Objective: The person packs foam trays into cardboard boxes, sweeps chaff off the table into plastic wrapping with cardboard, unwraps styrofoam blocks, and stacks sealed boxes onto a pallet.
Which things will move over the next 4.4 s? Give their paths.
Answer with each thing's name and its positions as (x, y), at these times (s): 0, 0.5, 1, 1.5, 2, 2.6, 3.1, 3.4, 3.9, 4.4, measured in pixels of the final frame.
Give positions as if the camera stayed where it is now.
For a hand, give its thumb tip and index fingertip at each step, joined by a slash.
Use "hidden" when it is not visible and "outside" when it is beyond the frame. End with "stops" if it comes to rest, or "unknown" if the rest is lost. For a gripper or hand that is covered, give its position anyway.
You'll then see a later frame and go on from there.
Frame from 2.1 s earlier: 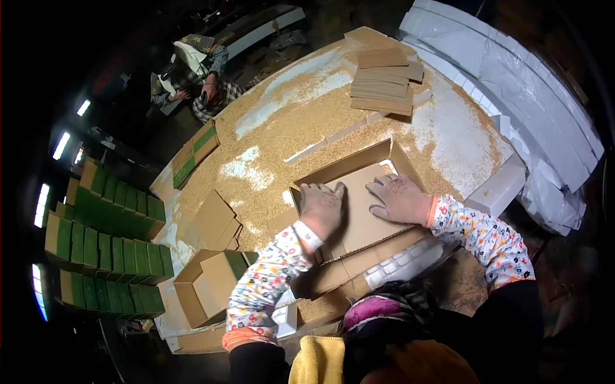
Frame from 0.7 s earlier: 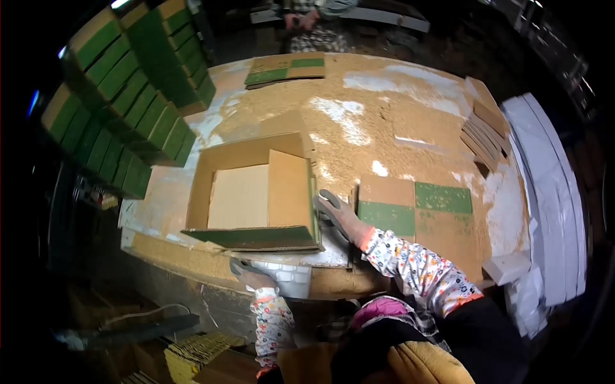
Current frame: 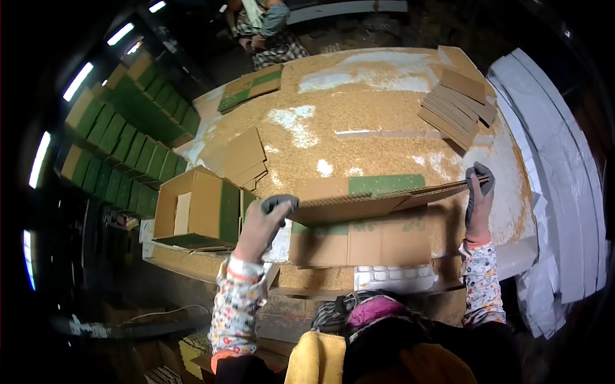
green and brown cardboard box: (384, 202) (369, 198) (354, 213) (345, 193) (343, 189) (340, 181) (349, 181) (359, 188) (344, 179) (329, 165)
foam tray filled with chaff: (384, 115) (384, 115) (384, 115) (384, 115) (402, 115) (401, 119) (399, 107) (380, 142) (355, 173) (357, 176)
cardboard liner sheet: (240, 156) (240, 156) (240, 156) (240, 156) (240, 156) (240, 156) (240, 156) (240, 156) (239, 156) (278, 116)
left hand: (283, 202)/(286, 198) (353, 235)/(348, 199) (326, 203)/(325, 181) (290, 183)/(282, 171) (300, 173)/(295, 160) (297, 172)/(291, 159) (297, 161)/(298, 158) (324, 134)/(329, 136) (268, 144)/(251, 146) (281, 131)/(279, 134)
right hand: (471, 180)/(476, 168) (402, 173)/(420, 143) (403, 230)/(412, 194) (395, 203)/(404, 180) (382, 139)/(388, 134) (411, 132)/(409, 139) (440, 116)/(427, 113) (442, 129)/(434, 129) (402, 172)/(403, 166) (394, 158)/(405, 132)

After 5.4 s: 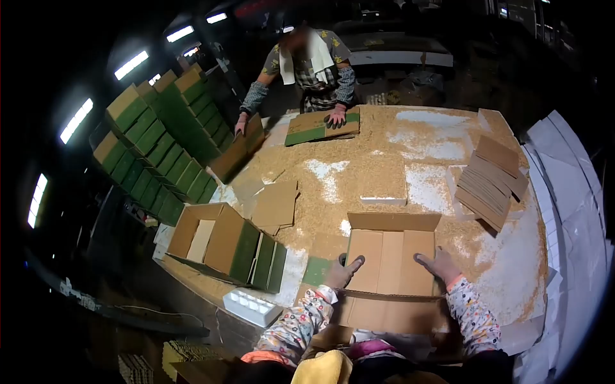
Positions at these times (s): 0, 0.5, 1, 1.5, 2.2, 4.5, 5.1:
green and brown cardboard box: (392, 261) (306, 240) (199, 226) stops
green and brown cardboard box: (325, 264) (325, 264) (325, 264) (372, 284) (387, 268) (361, 267) (360, 268)
foam tray filled with chaff: hidden hidden hidden hidden hidden (430, 225) (351, 240)
left hand: (359, 262)/(348, 261) (167, 275)/(161, 265) (207, 282)/(203, 278) (319, 295)/(296, 285) (353, 320)/(357, 303) (320, 245)/(319, 230) (347, 215)/(351, 209)
right hand: (422, 257)/(430, 251) (359, 260)/(354, 250) (221, 240)/(232, 239) (426, 327)/(442, 311) (411, 258)/(442, 229) (451, 264)/(461, 235) (414, 274)/(409, 253)

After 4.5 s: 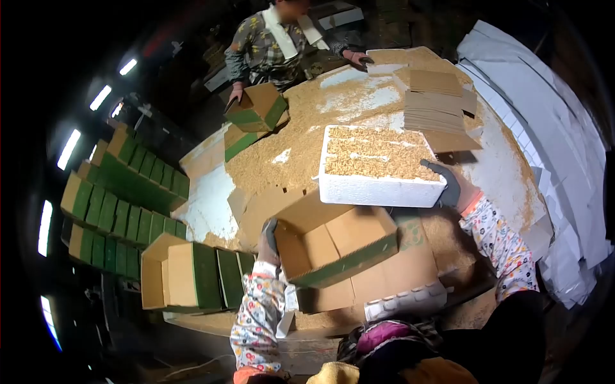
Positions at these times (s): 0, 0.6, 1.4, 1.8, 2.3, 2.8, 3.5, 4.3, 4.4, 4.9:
green and brown cardboard box: (333, 240) (331, 241) (331, 241) (331, 241) (353, 213) (347, 222) (142, 264) (148, 262) stops
green and brown cardboard box: (394, 269) (394, 269) (394, 269) (394, 269) (394, 269) (394, 269) (394, 269) (362, 233) (364, 221) (369, 231)
foam tray filled with chaff: (380, 165) (307, 217) (316, 234) hidden hidden hidden hidden hidden hidden hidden
cardboard liner sheet: hidden (243, 218) (294, 171) (345, 220) (361, 220) (346, 224) (346, 224) hidden hidden hidden
left hand: (288, 236)/(279, 222) (299, 196)/(302, 189) (300, 192)/(299, 190) (340, 251)/(323, 212) (336, 245)/(333, 230) (326, 249)/(318, 240) (154, 314)/(156, 306) (288, 285)/(275, 269) (270, 263)/(270, 259) (352, 299)/(352, 264)
right hand: (425, 197)/(421, 164) (388, 223)/(372, 204) (353, 161)/(362, 135) (360, 232)/(364, 206) (406, 185)/(399, 173) (384, 214)/(383, 203) (156, 258)/(170, 253) (463, 225)/(462, 203) (455, 188)/(459, 174) (375, 211)/(398, 169)

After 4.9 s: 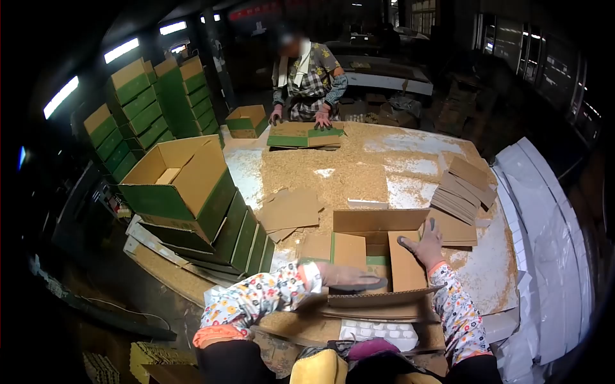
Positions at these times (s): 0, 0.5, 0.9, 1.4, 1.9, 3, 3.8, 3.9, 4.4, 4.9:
green and brown cardboard box: (380, 259) (374, 269) (368, 253) (350, 257) (358, 257) (372, 248) (362, 248) (363, 247) (373, 247) (372, 246)
foam tray filled with chaff: hidden hidden hidden (486, 217) (477, 222) (439, 220) (370, 251) (370, 251) (370, 251) hidden
cardboard liner sheet: hidden hidden hidden hidden hidden (446, 293) (446, 276) (440, 279) (435, 209) (368, 242)
left hand: (371, 291)/(375, 269) (344, 263)/(328, 244) (324, 278)/(324, 254) (336, 231)/(330, 210) (340, 232)/(334, 209) (329, 214)/(329, 206) (328, 223)/(327, 210) (328, 222)/(325, 210) (336, 213)/(330, 208) (357, 266)/(356, 257)
right hand: (403, 240)/(428, 220) (408, 283)/(407, 262) (412, 255)/(420, 242) (477, 226)/(477, 231) (471, 220)/(469, 226) (471, 252)/(473, 230) (448, 271)/(467, 264) (443, 279)/(463, 267) (442, 227)/(443, 218) (383, 254)/(388, 234)

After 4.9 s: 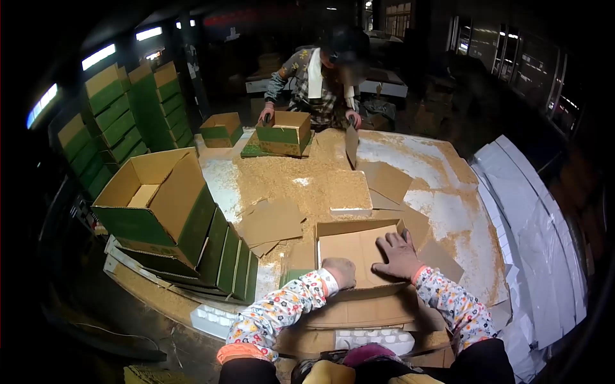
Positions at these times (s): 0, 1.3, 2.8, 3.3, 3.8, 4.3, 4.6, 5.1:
green and brown cardboard box: (363, 257) (221, 143) (139, 180) stops
green and brown cardboard box: (360, 309) (360, 309) (369, 261) (375, 272) (363, 261) (351, 267) (367, 258) (349, 265)
foam tray filled with chaff: hidden hidden (461, 167) (461, 167) (461, 167) (461, 167) (461, 167) (462, 192)
left hand: (350, 279)/(347, 269) (97, 227)/(100, 217) (379, 279)/(360, 276) (356, 262)/(325, 236) (313, 297)/(311, 274) (316, 241)/(317, 226) (338, 242)/(328, 220) (312, 247)/(306, 224)
right hand: (375, 265)/(379, 244) (269, 209)/(266, 184) (402, 240)/(431, 220) (406, 264)/(412, 233) (409, 249)/(404, 244) (436, 241)/(432, 239) (452, 204)/(456, 201) (458, 219)/(463, 211)

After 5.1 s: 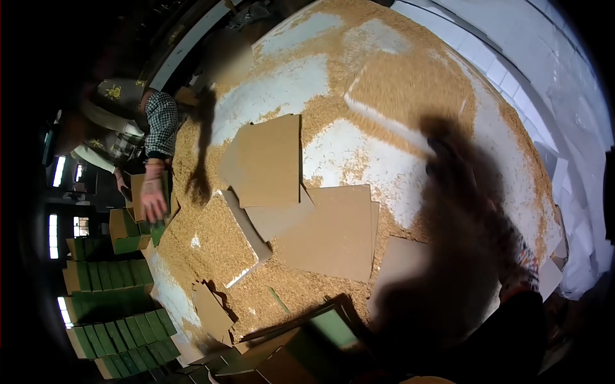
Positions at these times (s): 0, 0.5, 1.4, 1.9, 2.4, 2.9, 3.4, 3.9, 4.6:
green and brown cardboard box: (279, 363) outside outside outside outside outside (263, 381) outside hidden
foam tray filled with chaff: (408, 96) (427, 201) outside (276, 371) (276, 371) hidden hidden hidden hidden
cardboard liner sheet: (408, 274) (408, 274) (408, 274) (408, 274) (377, 374) (273, 367) (284, 355) (284, 355) hidden
left hand: (230, 379)/(207, 368) (232, 382)/(208, 371) (213, 373)/(216, 362) (223, 372)/(218, 365) (218, 374)/(212, 366) outside outside outside outside
right hand: (433, 164)/(436, 138) (463, 223)/(459, 219) outside outside/(375, 378) outside outside (292, 379)/(289, 367) outside unknown

